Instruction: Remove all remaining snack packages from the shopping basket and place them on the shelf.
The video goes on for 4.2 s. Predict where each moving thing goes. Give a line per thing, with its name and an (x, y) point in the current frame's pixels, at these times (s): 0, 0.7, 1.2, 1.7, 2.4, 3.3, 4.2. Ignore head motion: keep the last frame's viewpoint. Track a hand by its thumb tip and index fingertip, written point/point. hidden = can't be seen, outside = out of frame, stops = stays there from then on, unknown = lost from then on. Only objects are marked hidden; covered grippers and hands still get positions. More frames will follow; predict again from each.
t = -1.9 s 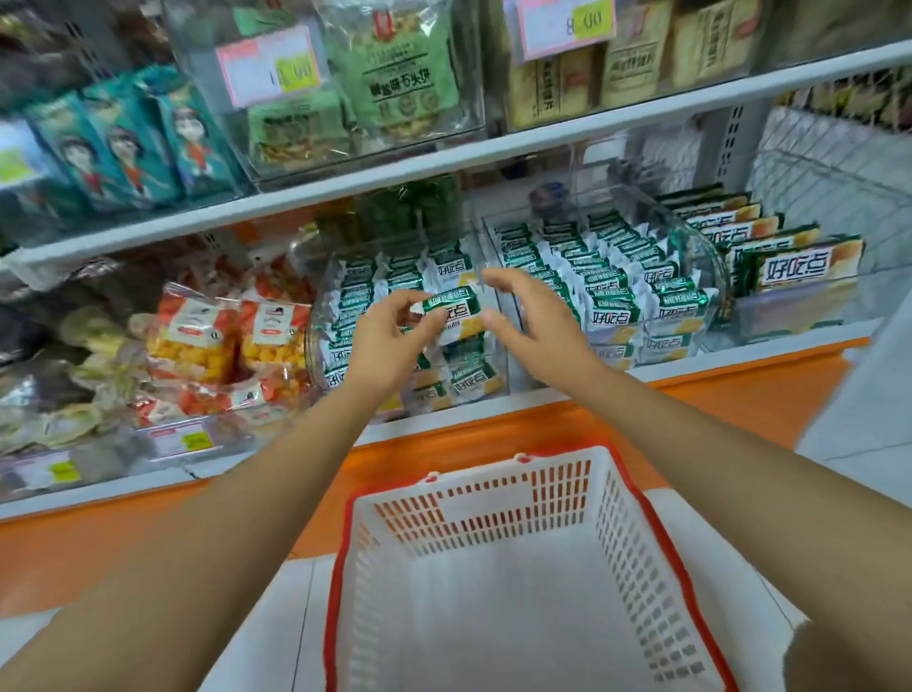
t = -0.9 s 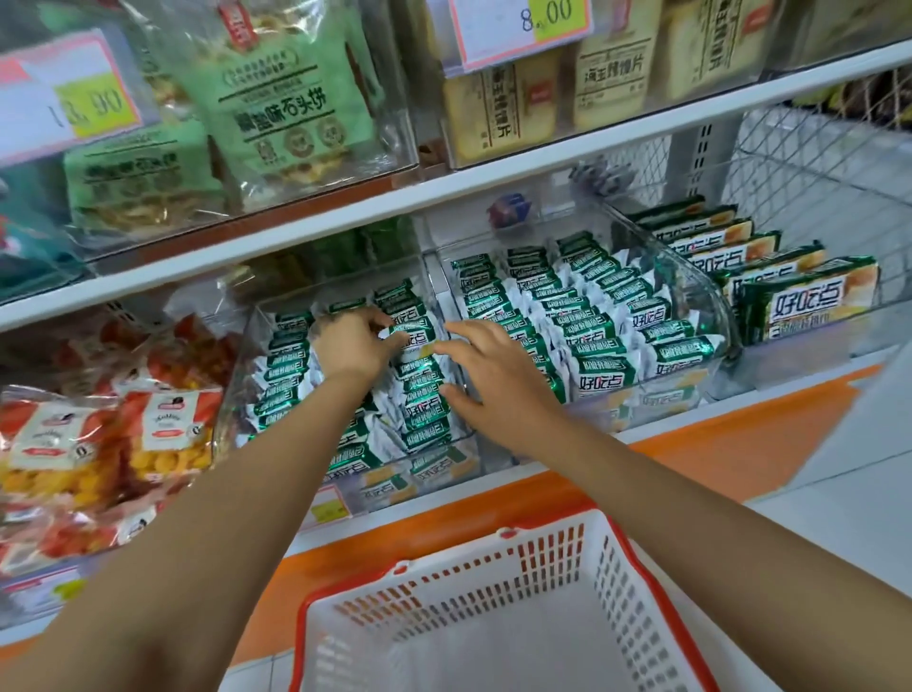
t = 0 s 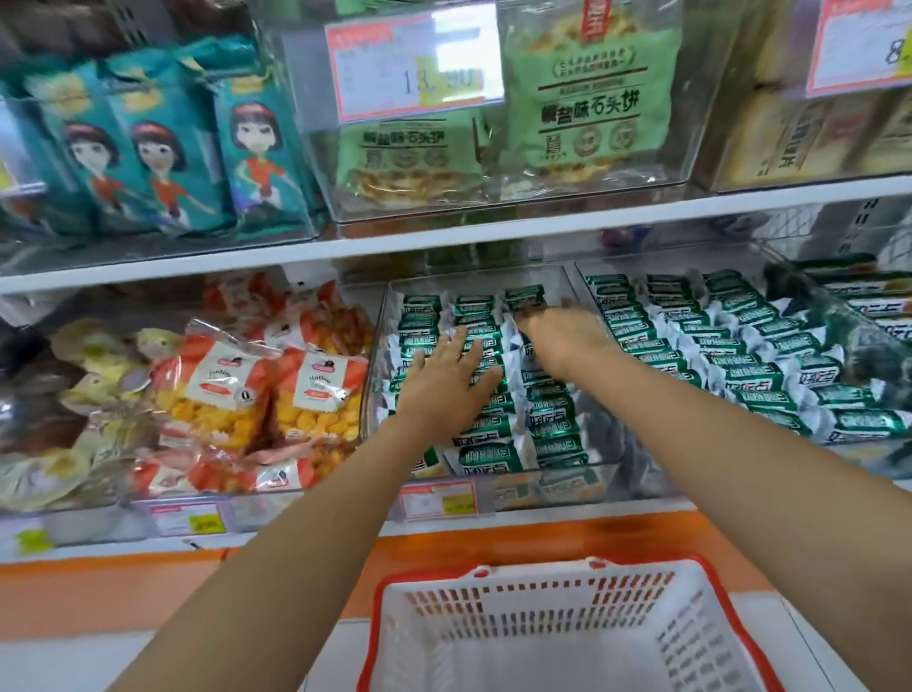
left hand: (493, 369)/(478, 335) (452, 446)/(447, 392) (450, 444)/(434, 389) (414, 391)/(393, 345) (428, 384)/(404, 337) (537, 357)/(529, 294) (610, 311)/(583, 279)
right hand: (546, 342)/(526, 324) (475, 427)/(479, 380) (471, 412)/(484, 366) (450, 378)/(465, 342) (451, 350)/(460, 311) (561, 317)/(557, 286) (664, 323)/(649, 291)

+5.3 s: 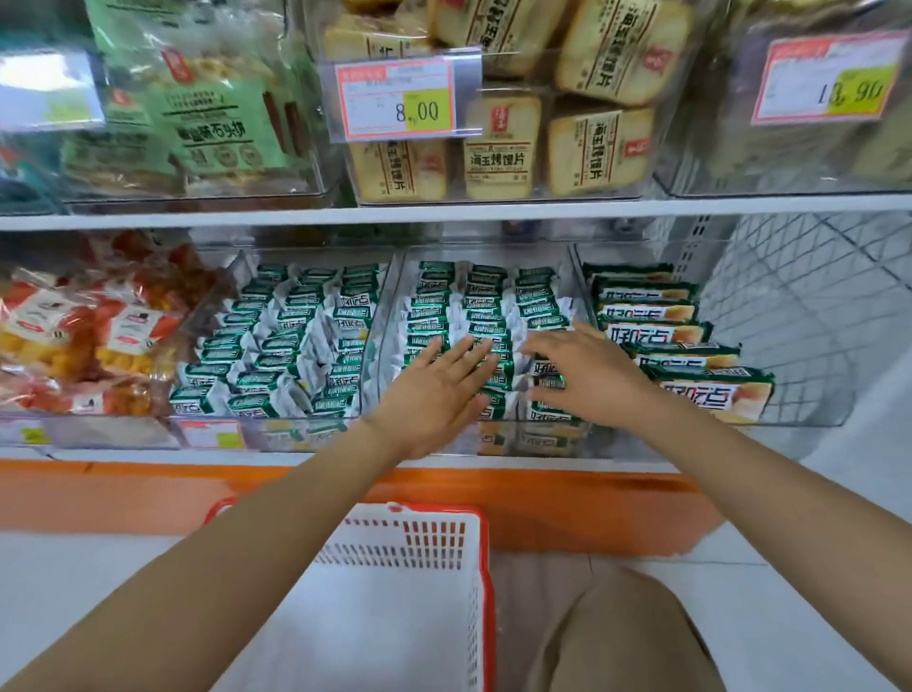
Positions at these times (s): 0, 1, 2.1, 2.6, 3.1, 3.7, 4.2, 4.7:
left hand: (488, 397)/(496, 352) (505, 395)/(508, 348) (610, 358)/(600, 309) (612, 359)/(598, 311) (617, 338)/(596, 298) (609, 319)/(590, 284) (610, 320)/(592, 284) (602, 318)/(588, 284)
right hand: (518, 387)/(516, 346) (523, 393)/(524, 347) (669, 397)/(656, 332) (655, 392)/(648, 322) (661, 345)/(659, 298) (637, 302)/(647, 270) (629, 307)/(639, 272) (667, 299)/(673, 275)

